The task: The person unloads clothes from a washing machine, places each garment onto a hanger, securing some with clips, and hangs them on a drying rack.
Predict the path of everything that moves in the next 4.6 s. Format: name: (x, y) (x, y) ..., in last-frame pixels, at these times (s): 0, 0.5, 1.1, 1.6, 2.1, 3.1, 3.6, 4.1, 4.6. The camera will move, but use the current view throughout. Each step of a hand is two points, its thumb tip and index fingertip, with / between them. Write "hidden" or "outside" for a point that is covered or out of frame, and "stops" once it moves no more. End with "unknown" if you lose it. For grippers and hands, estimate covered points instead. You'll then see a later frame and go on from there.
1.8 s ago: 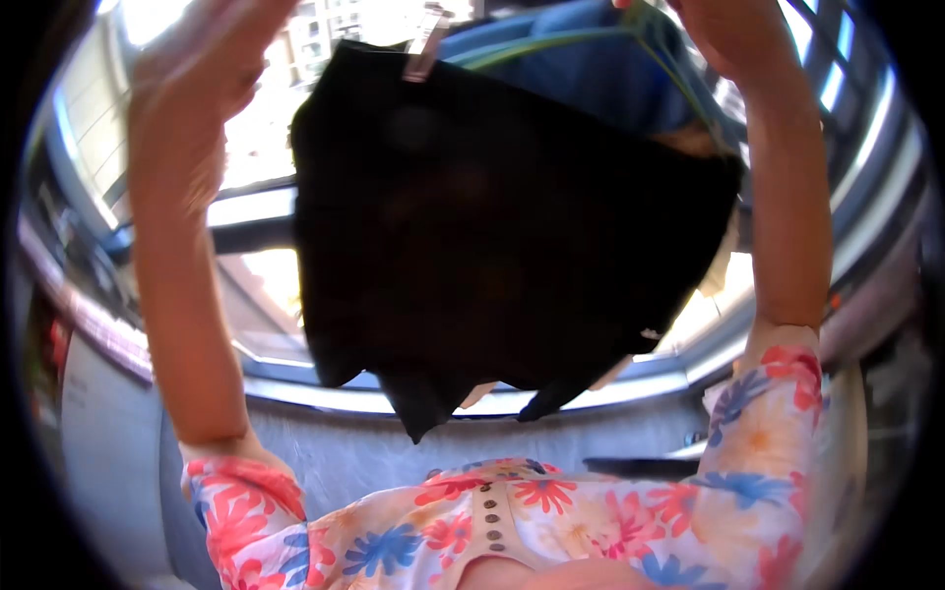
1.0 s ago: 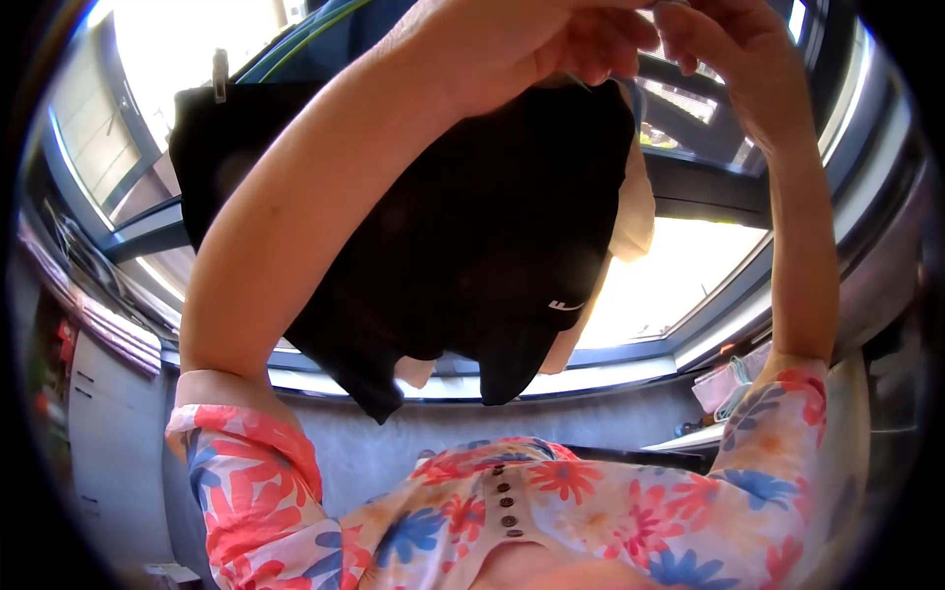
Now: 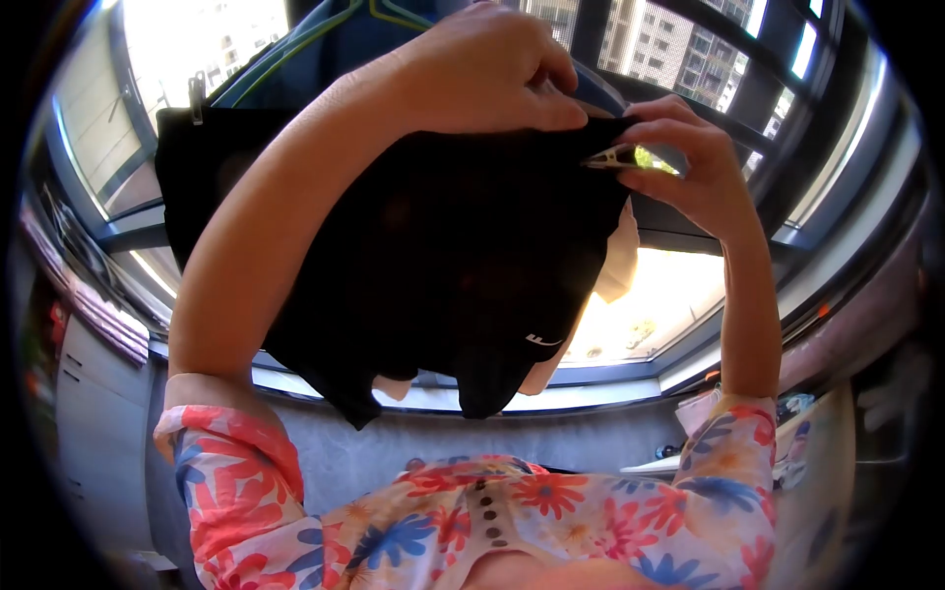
black shorts: (413, 251) (422, 232) (424, 240) (429, 237) (433, 243) (444, 245) (431, 236) (414, 234) (412, 234)
metal clothes clip: (610, 158) (609, 112) (585, 133) (593, 117) (583, 43) (584, 79) (575, 58) stops
green hanger: (365, 9) (281, 3) (323, 11) (316, 16) (310, 21) (303, 34) (366, 16) stops
left hand: (578, 118)/(566, 83) (539, 74)/(529, 73) (533, 80)/(535, 68) (528, 75)/(526, 71) (524, 72)/(526, 67) (545, 80)/(539, 76) (316, 16)/outside (162, 144)/(166, 130) (161, 150)/(172, 143)
right hand: (624, 179)/(624, 142) (629, 144)/(629, 87) (608, 152)/(595, 111) (614, 135)/(603, 104) (604, 46)/(612, 33) (604, 82)/(586, 61) (601, 86)/(589, 82) (584, 74)/(578, 71) (597, 85)/(585, 88)

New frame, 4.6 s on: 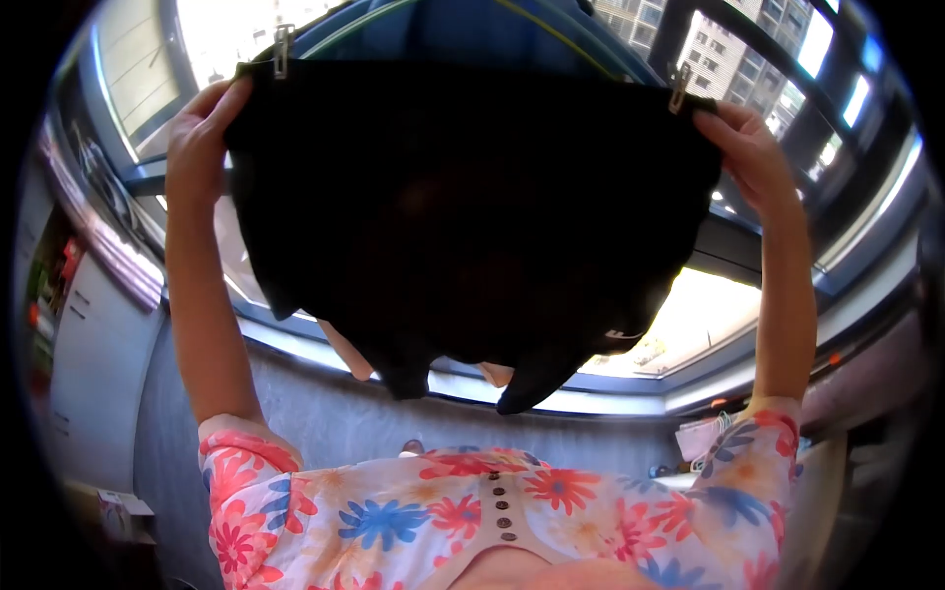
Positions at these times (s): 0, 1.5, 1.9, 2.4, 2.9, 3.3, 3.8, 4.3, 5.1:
black shorts: (470, 221) (464, 281) (466, 275) (458, 283) (456, 281) (459, 290) (463, 291) (471, 296) (451, 298)
left hand: (242, 85)/(251, 82) (287, 295)/(287, 288) (256, 260)/(261, 253) (350, 319)/(343, 303) (299, 318)/(295, 310) (475, 374)/(477, 362) (526, 372)/(527, 355) (492, 374)/(495, 369) (479, 388)/(481, 378)
right hand: (701, 125)/(685, 123) (625, 322)/(621, 310) (644, 312)/(640, 301) (578, 365)/(584, 361) (618, 384)/(613, 375) (595, 402)/(583, 393) (557, 409)/(559, 405) (591, 404)/(586, 396) (584, 402)/(587, 396)

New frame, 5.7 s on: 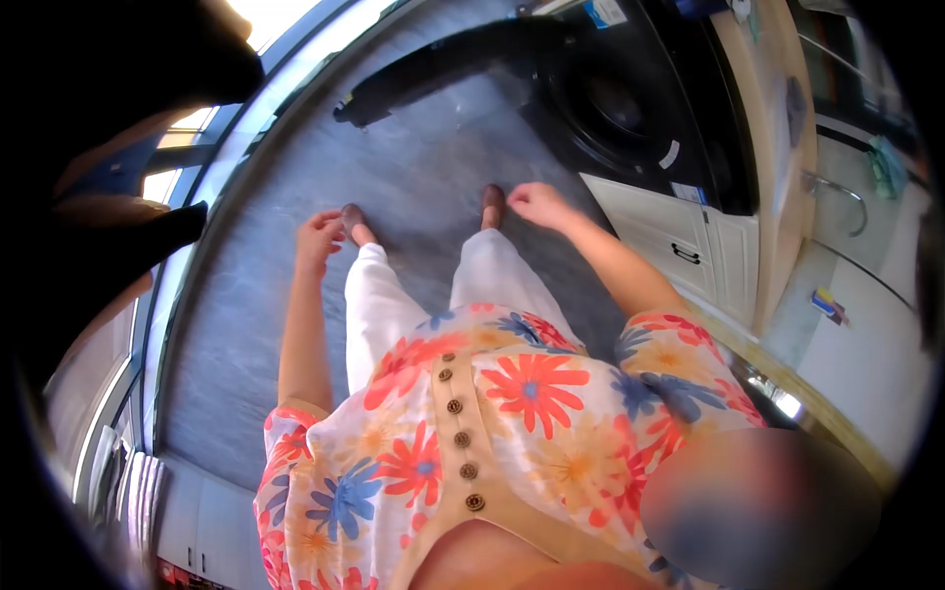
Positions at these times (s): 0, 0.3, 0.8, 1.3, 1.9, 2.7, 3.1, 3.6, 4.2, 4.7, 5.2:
cream striped knit top: hidden hidden hidden (647, 85) (637, 73) (619, 173) (658, 259) (740, 417) (639, 437) (656, 441) (626, 383)
left hand: (341, 223)/(341, 214) (456, 236)/(456, 229) (520, 253)/(521, 250) (540, 231)/(542, 227) (531, 209)/(532, 205) (562, 211)/(553, 181) (624, 216)/(624, 212) (699, 357)/(696, 338) (528, 364)/(515, 345) (616, 349)/(635, 331) (668, 325)/(664, 304)
right hand: (514, 204)/(512, 202) (595, 190)/(592, 190) (606, 143)/(603, 139) (618, 107)/(617, 98) (629, 82)/(632, 77) (665, 170)/(657, 169) (689, 207)/(683, 202) (670, 244)/(670, 225) (642, 369)/(624, 366) (652, 372)/(638, 358) (600, 276)/(598, 245)

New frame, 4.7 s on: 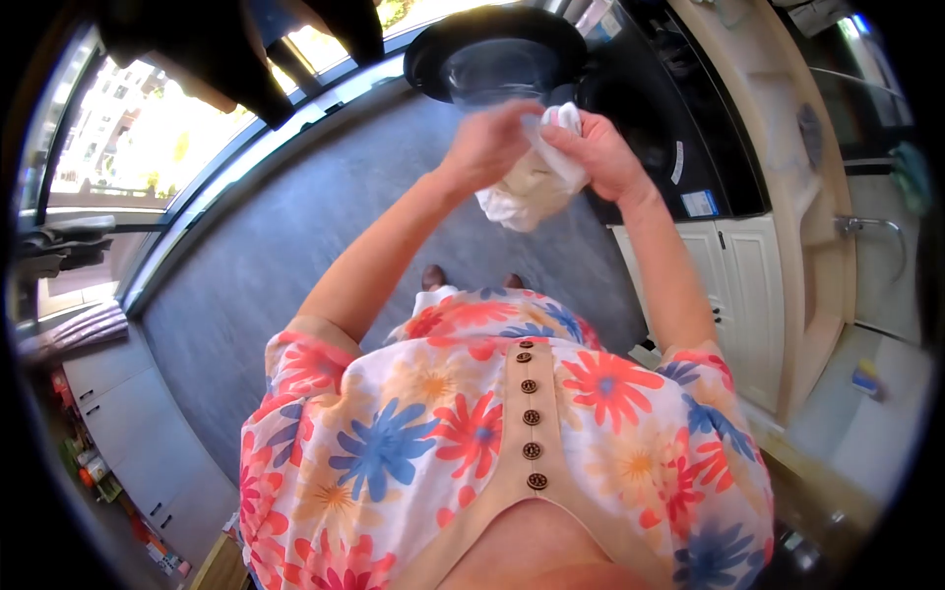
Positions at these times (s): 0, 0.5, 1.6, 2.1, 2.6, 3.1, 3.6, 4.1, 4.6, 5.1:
cream striped knit top: (534, 174) (521, 159) hidden (387, 329) (333, 267) (396, 241) (470, 220) (692, 158) (658, 165) (671, 97)
light blue hanger: (793, 140) (793, 140) (793, 140) (793, 140) (793, 140) (793, 140) (793, 140) (807, 125) (811, 124) (772, 75)
left hand: (522, 141)/(539, 112) (534, 40)/(536, 38) (128, 122)/(131, 105) (328, 280)/(329, 271) (382, 221)/(395, 208) (365, 229)/(371, 221) (384, 181)/(389, 180) (570, 174)/(572, 171) (571, 144)/(563, 145) (595, 69)/(575, 66)
right hand: (548, 129)/(537, 128) (552, 163)/(559, 148) (416, 50)/(417, 28) (491, 268)/(486, 273) (416, 244)/(402, 205) (450, 145)/(438, 138) (586, 184)/(597, 175) (778, 141)/(777, 149) (817, 145)/(810, 139) (790, 74)/(767, 57)

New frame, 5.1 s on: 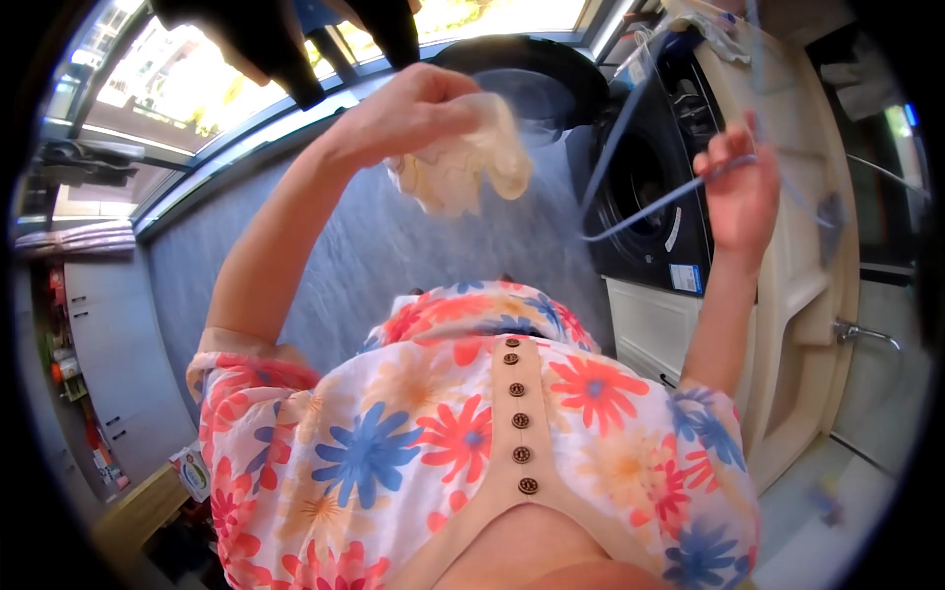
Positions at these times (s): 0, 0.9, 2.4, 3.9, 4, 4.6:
cream striped knit top: (461, 159) (436, 196) (378, 222) (316, 264) (323, 265) (351, 256)
light blue hanger: (723, 133) (590, 79) (299, 185) (359, 213) (360, 218) (304, 249)
left hand: (483, 120)/(486, 114) (470, 72)/(481, 74) (320, 132)/(322, 129) (233, 251)/(246, 231) (244, 256)/(254, 235) (286, 254)/(281, 233)
right hand: (769, 138)/(742, 116) (690, 5)/(657, 20) (396, 91)/(453, 102) (484, 124)/(525, 147) (485, 129)/(525, 151) (436, 151)/(485, 166)

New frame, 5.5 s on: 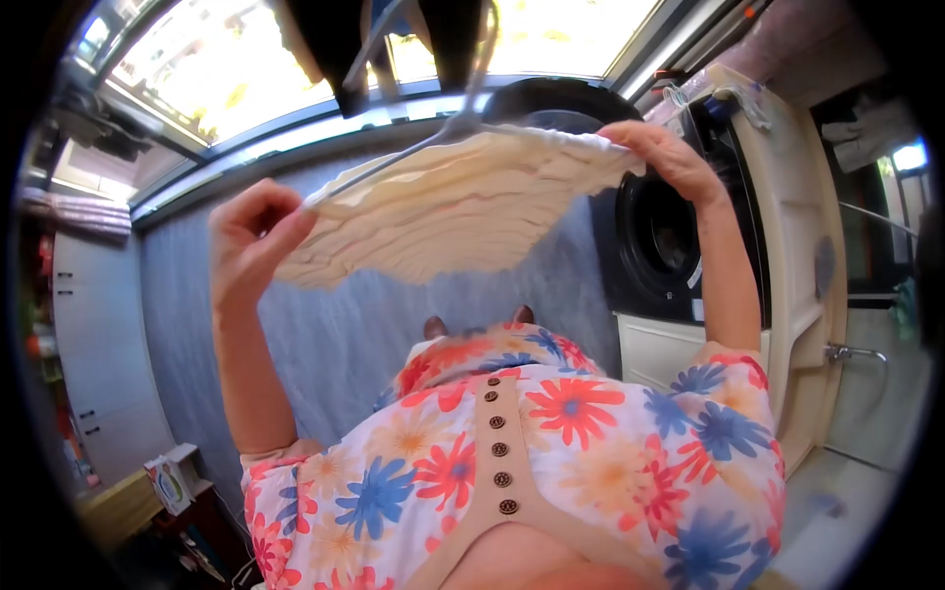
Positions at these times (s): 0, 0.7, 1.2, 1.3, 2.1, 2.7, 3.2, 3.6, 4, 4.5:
cream striped knit top: (450, 206) (456, 196) (437, 223) (422, 220) (377, 217) (404, 253) (411, 241) (385, 233) (369, 202) (339, 138)
light blue hanger: (461, 127) (370, 125) (393, 128) (392, 131) (480, 103) (469, 165) (498, 144) (529, 117) (520, 7) outside
left hand: (308, 213)/(302, 213) (266, 227)/(260, 227) (278, 227)/(272, 225) (277, 227)/(272, 226) (278, 228)/(286, 203) (340, 221)/(349, 206) (350, 203)/(347, 185) (272, 205)/(286, 206) (289, 230)/(293, 212) (226, 225)/(233, 210)
right hand: (626, 139)/(604, 140) (624, 126)/(599, 130) (544, 140)/(541, 155) (542, 132)/(534, 140) (464, 93)/(465, 111) (465, 166)/(469, 162) (496, 145)/(496, 145) (518, 117)/(516, 115) outside outside

